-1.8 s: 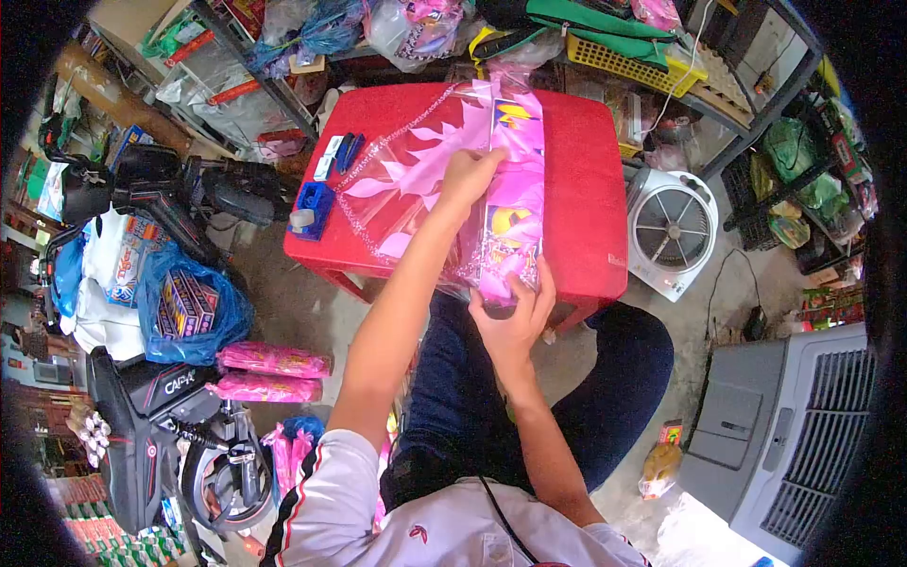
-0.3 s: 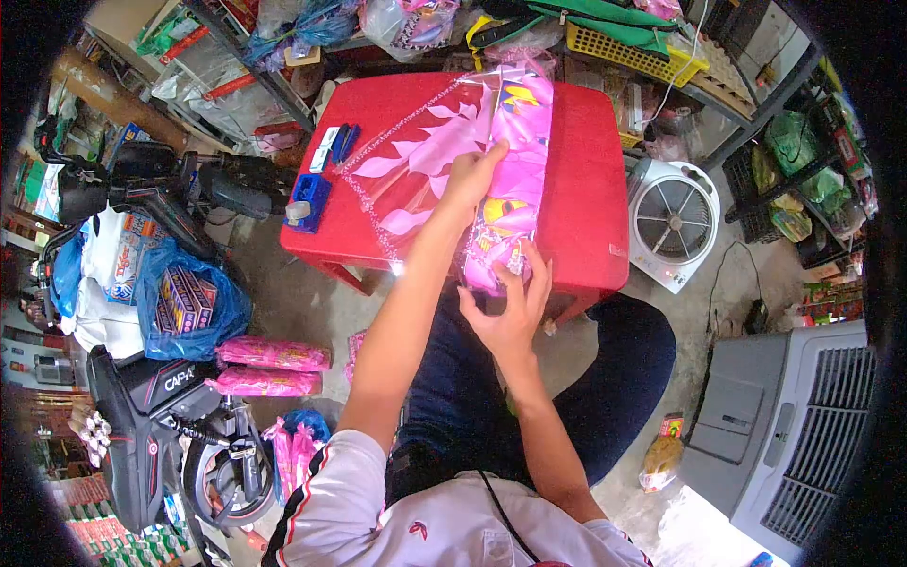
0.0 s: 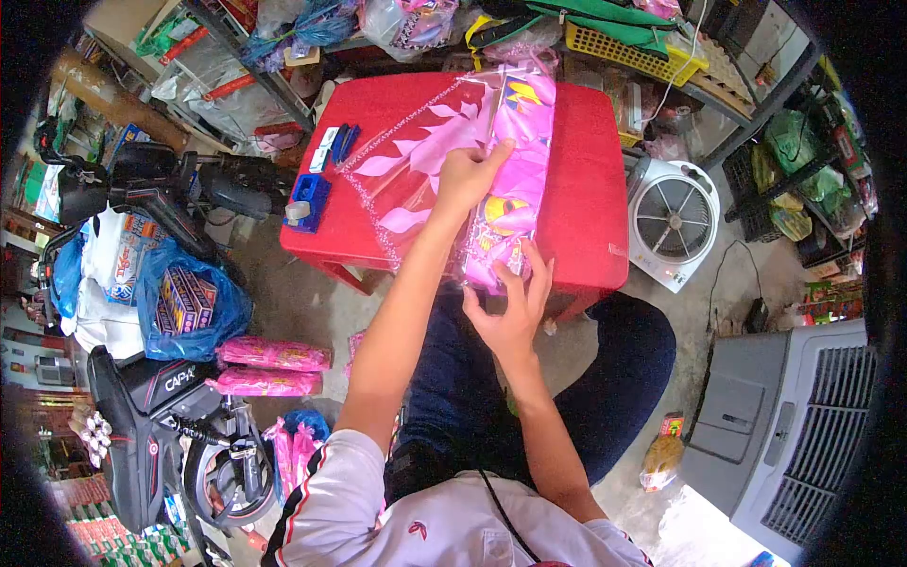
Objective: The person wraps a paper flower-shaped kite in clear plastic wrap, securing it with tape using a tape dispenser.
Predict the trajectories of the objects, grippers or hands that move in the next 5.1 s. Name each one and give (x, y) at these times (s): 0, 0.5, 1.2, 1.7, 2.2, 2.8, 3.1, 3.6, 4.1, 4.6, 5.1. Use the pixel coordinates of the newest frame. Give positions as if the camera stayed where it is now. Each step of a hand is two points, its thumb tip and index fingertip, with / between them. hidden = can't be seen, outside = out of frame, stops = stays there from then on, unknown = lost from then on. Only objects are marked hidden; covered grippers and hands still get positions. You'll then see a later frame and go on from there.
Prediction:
left hand: (510, 147)/(495, 168) (505, 148)/(495, 175) (499, 153)/(486, 181) (501, 153)/(484, 174) (500, 156)/(488, 180) (499, 195)/(475, 207) (497, 194)/(481, 211) (495, 190)/(479, 208) (492, 195)/(480, 213) (498, 207)/(479, 219) (497, 207)/(480, 220)

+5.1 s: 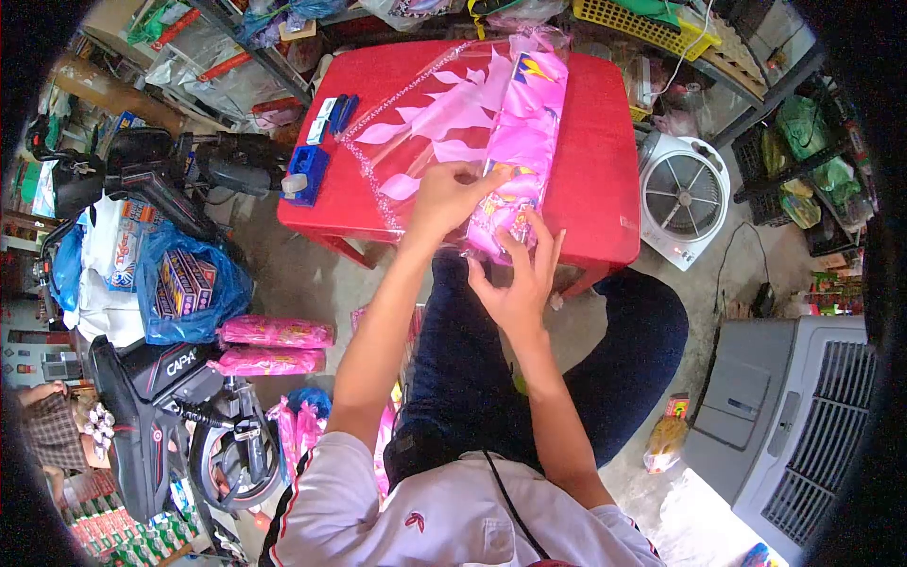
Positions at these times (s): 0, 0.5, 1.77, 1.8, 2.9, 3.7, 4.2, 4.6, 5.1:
clear plastic wrap with pink leaf print: (438, 126) (438, 126) (435, 125) (433, 125) (422, 130) (420, 122) (417, 127) stops
left hand: (504, 175)/(486, 189) (501, 173)/(484, 189) (499, 194)/(477, 204) (499, 195)/(477, 204) (489, 147)/(478, 153) (504, 89)/(499, 103) (498, 94)/(480, 121) (480, 161)/(476, 169) (486, 199)/(480, 201)
right hand: (475, 262)/(499, 231) (476, 263)/(500, 232) (475, 266)/(498, 233) (475, 266)/(498, 234) (494, 270)/(506, 242) stops

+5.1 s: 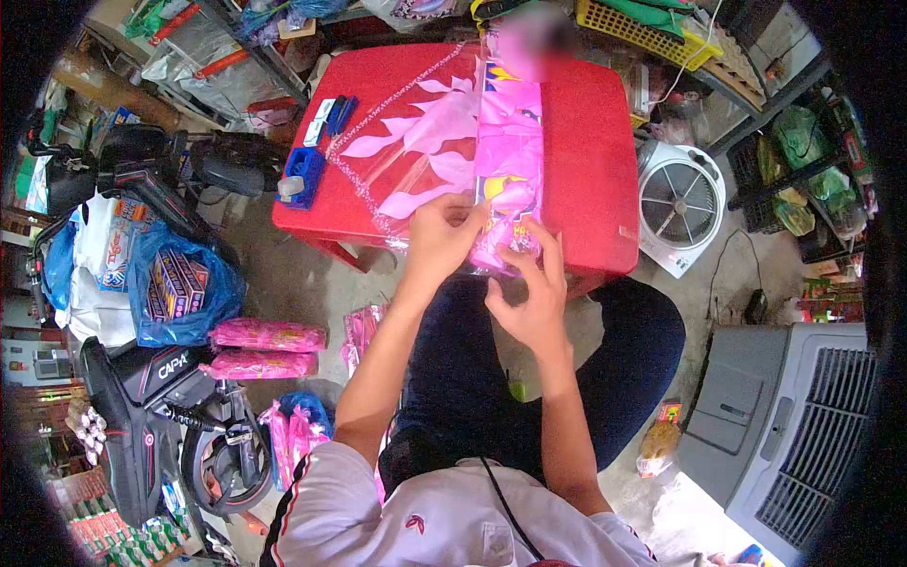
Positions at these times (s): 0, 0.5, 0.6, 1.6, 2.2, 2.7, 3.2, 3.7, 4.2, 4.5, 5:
left hand: (486, 207)/(480, 208) (485, 209)/(479, 210) (485, 210)/(479, 211) (420, 283)/(422, 290) (455, 267)/(459, 272) (453, 246)/(452, 252) (479, 271)/(469, 253) (485, 269)/(482, 251) (484, 259)/(479, 245) (479, 246)/(453, 231) (479, 245)/(463, 225)
right hand: (493, 284)/(505, 253) (495, 276)/(505, 251) (495, 275)/(505, 251) (492, 282)/(504, 253) (494, 280)/(504, 253) (499, 278)/(505, 252) (498, 278)/(504, 249) (504, 263)/(512, 233) (503, 256)/(509, 239) (506, 257)/(510, 239) (508, 258)/(510, 249)

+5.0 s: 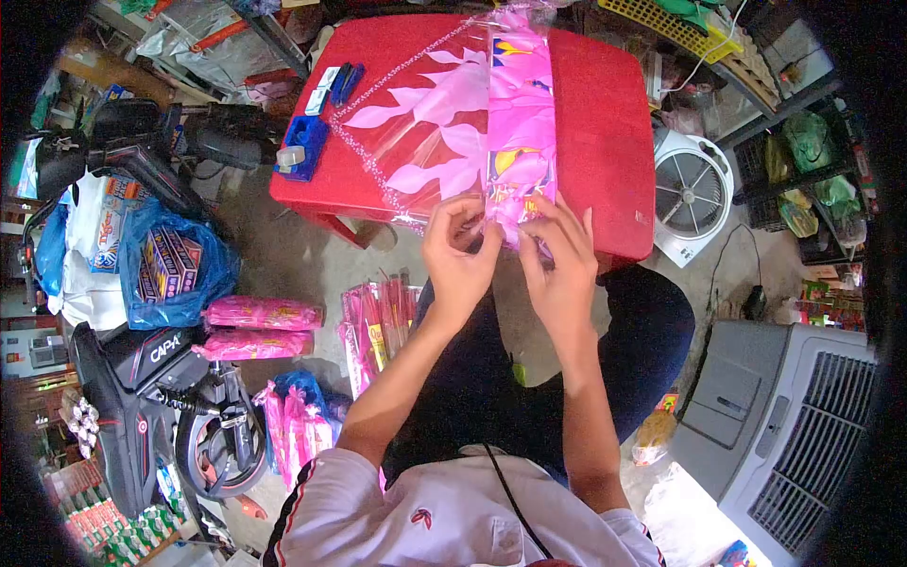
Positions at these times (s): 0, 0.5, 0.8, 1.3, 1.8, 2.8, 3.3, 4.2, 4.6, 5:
left hand: (494, 223)/(477, 201) (494, 225)/(491, 219) (497, 231)/(488, 223) (499, 243)/(500, 228) (500, 240)/(501, 232) (495, 243)/(491, 234) (485, 271)/(497, 271) (470, 219)/(466, 227) (466, 214)/(465, 224) (495, 221)/(489, 217)
right hand: (526, 238)/(529, 229) (521, 247)/(527, 232) (525, 248)/(529, 232) (533, 255)/(530, 231) (546, 259)/(559, 256) (517, 258)/(510, 228) stops

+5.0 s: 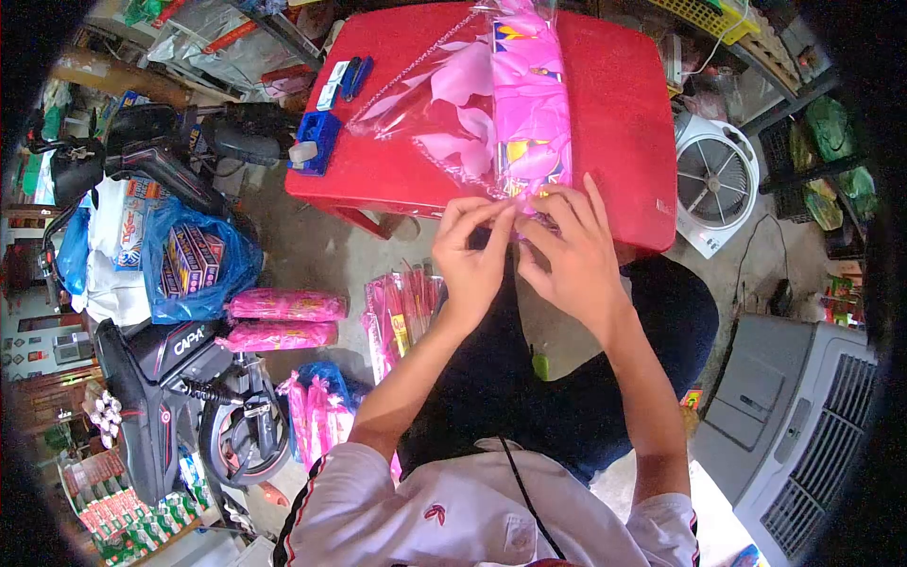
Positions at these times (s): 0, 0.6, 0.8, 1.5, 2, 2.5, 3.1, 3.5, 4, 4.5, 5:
clear plastic wrap with pink leaf print: (448, 102) (439, 108) (438, 107) (437, 110) (444, 102) (455, 85) (471, 93) (469, 87) (472, 80) (518, 72) (519, 81)
left hand: (508, 211)/(502, 207) (444, 221)/(454, 218) (501, 251)/(500, 251) (493, 228)/(489, 232) (483, 200)/(475, 198) (521, 208)/(521, 197) (522, 232)/(517, 203) (530, 244)/(527, 225) stops
right hand: (530, 250)/(525, 224) (541, 249)/(524, 219) (537, 249)/(524, 219) (538, 248)/(525, 219) (538, 247)/(524, 217) (536, 246)/(529, 222) (548, 218)/(535, 179) (510, 149)/(530, 140) (450, 45)/(481, 59) outside/(528, 16) (564, 70)/(548, 74)

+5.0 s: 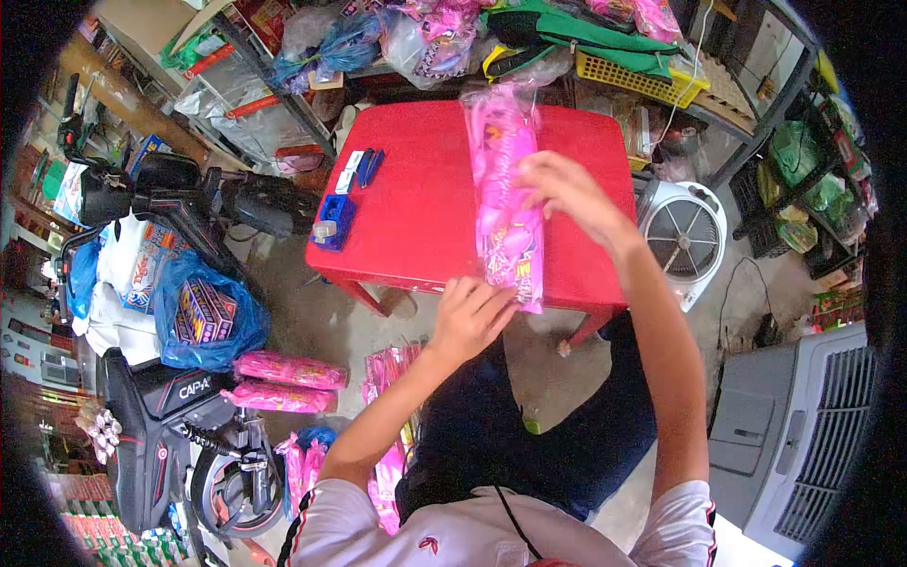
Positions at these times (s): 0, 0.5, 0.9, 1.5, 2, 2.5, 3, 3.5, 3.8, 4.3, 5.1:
long pink paper kite packet: (507, 196) (510, 197) (510, 196) (515, 197) (511, 197) (510, 197) (509, 200) (509, 196) (516, 196) (521, 192) (527, 217)
clear plastic wrap with pink leaf print: (500, 177) (489, 174) (492, 177) (501, 181) (512, 182) (514, 184) (511, 184) (526, 184) (533, 184) (536, 181) (552, 211)
left hand: (512, 307)/(512, 291) (513, 306)/(514, 291) (511, 306)/(513, 290) (513, 305)/(514, 290) (512, 308)/(512, 293) (516, 309)/(509, 283) (520, 307)/(514, 290) (533, 313)/(514, 289) (547, 310)/(516, 294) (541, 302)/(514, 291) (496, 326)/(473, 316)
right hand: (531, 168)/(521, 170) (484, 246)/(504, 247) (494, 239)/(504, 259) (506, 258)/(521, 271) (516, 267)/(540, 280) (527, 266)/(538, 282) (534, 178)/(538, 196) (563, 187)/(555, 190) (569, 194)/(559, 197) (563, 196)/(553, 198) (556, 265)/(547, 261)

